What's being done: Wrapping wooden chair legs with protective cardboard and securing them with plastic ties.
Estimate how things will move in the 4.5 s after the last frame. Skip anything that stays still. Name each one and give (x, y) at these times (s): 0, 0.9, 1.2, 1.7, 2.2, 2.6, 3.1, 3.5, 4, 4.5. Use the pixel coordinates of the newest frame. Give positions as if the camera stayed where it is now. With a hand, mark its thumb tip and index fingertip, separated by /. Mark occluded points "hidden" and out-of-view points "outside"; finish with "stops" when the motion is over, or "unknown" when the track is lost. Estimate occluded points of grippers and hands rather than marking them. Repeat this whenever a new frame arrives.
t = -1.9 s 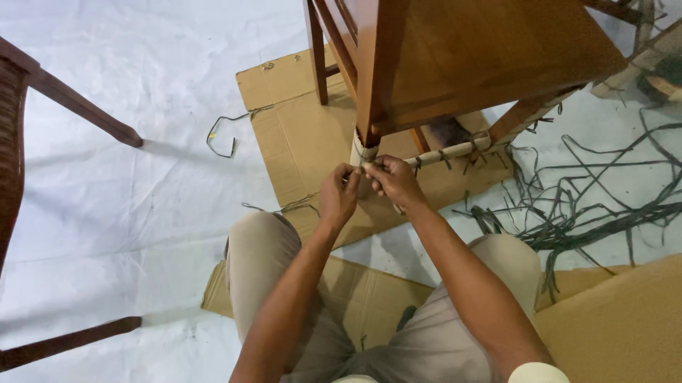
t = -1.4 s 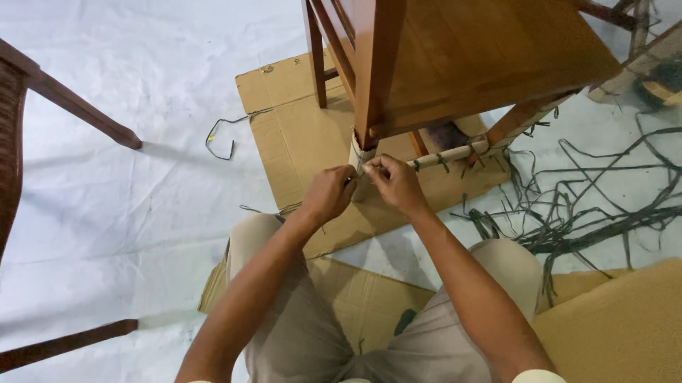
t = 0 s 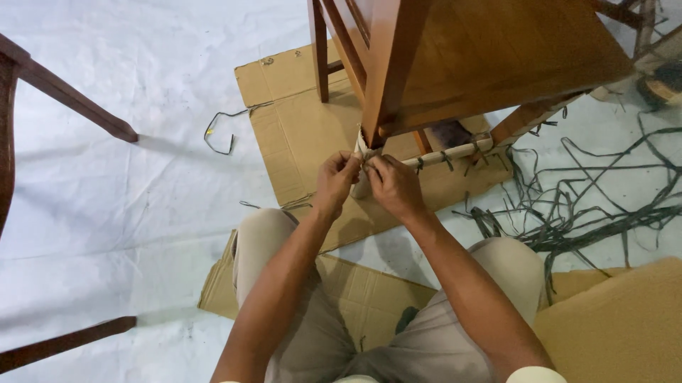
left hand: (357, 155)/(359, 163) (357, 157)/(359, 163) (357, 166)/(361, 159) (357, 171)/(351, 166) (351, 166)/(345, 163) (353, 164)/(346, 165) (351, 158)/(346, 164) (351, 148)/(348, 153) (348, 155)/(342, 163) (352, 164)/(344, 172)
right hand: (368, 167)/(372, 166) (371, 161)/(374, 159) (368, 163)/(373, 160) (365, 165)/(366, 164) (373, 159)/(378, 159) (387, 153)/(389, 151) (386, 154)/(384, 152) (378, 171)/(371, 162) (382, 163)/(376, 160) (384, 162)/(379, 158)

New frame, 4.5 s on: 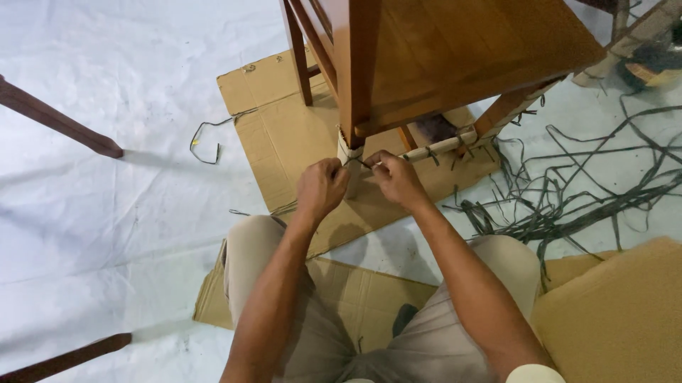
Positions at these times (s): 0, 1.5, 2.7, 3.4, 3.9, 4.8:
left hand: (343, 169)/(337, 177) (347, 158)/(344, 159) (345, 154)/(344, 160) (338, 155)/(345, 156) (350, 160)/(350, 161) (340, 148)/(337, 154)
right hand: (376, 166)/(371, 162) (357, 165)/(355, 158) (355, 166)/(355, 158) (357, 168)/(353, 164) (360, 166)/(355, 163) (367, 171)/(371, 168)

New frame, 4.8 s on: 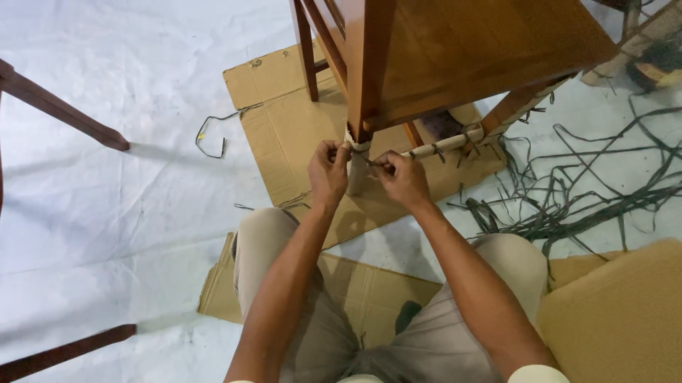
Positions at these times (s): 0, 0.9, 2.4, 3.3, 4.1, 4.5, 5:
short dark plastic tie: (359, 154) (358, 149) (371, 124) stops
short dark plastic tie: hidden hidden (454, 186) (412, 187) (395, 196) (392, 153) (379, 112)
left hand: (346, 143)/(344, 149) (362, 159)/(349, 153) (393, 236)/(391, 228) (390, 204)/(387, 203) (391, 194)/(390, 198) (348, 162)/(344, 159) (359, 119)/(362, 98)
right hand: (373, 167)/(377, 164) (369, 181)/(373, 175) (445, 196)/(460, 185) (417, 185)/(417, 182) (405, 211)/(403, 203) (436, 148)/(433, 150) (404, 128)/(402, 126)

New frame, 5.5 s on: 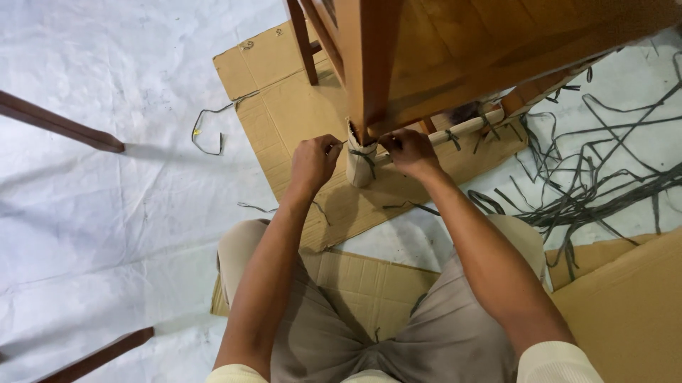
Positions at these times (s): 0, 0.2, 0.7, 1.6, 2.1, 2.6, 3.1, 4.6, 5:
short dark plastic tie: (345, 141) (339, 141) (358, 154) (348, 165) (356, 164) (347, 168) (346, 165) (350, 165) (349, 157)
left hand: (340, 145)/(340, 143) (333, 149)/(332, 149) (342, 156)/(337, 157) (349, 161)/(349, 165) (352, 165)/(354, 165) (347, 176)/(346, 166) (337, 157)/(342, 165) (343, 168)/(340, 166) (337, 161)/(333, 163)
right hand: (379, 140)/(385, 145) (382, 141)/(385, 143) (372, 158)/(377, 157) (350, 184)/(350, 179) (357, 176)/(361, 165) (356, 170)/(352, 160) (355, 167)/(354, 162) (360, 168)/(358, 159) (363, 156)/(369, 153)

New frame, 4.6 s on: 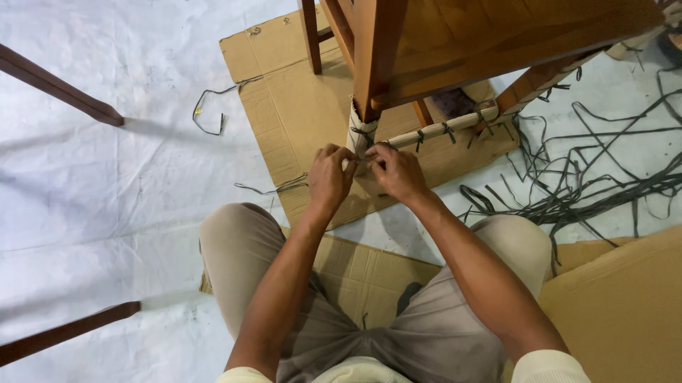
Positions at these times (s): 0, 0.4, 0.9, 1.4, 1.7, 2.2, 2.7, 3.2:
left hand: (355, 161)/(352, 159) (349, 153)/(344, 155) (342, 146)/(338, 149) (341, 155)/(352, 149) (348, 162)/(357, 159) (346, 156)/(351, 154) (351, 154)/(353, 160) (352, 153)/(355, 159)
right hand: (371, 163)/(369, 154) (374, 151)/(381, 149) (381, 149)/(387, 147) (375, 156)/(375, 151) (367, 160)/(360, 156) (364, 159)/(360, 151) (363, 158)/(362, 153) (363, 153)/(370, 151)

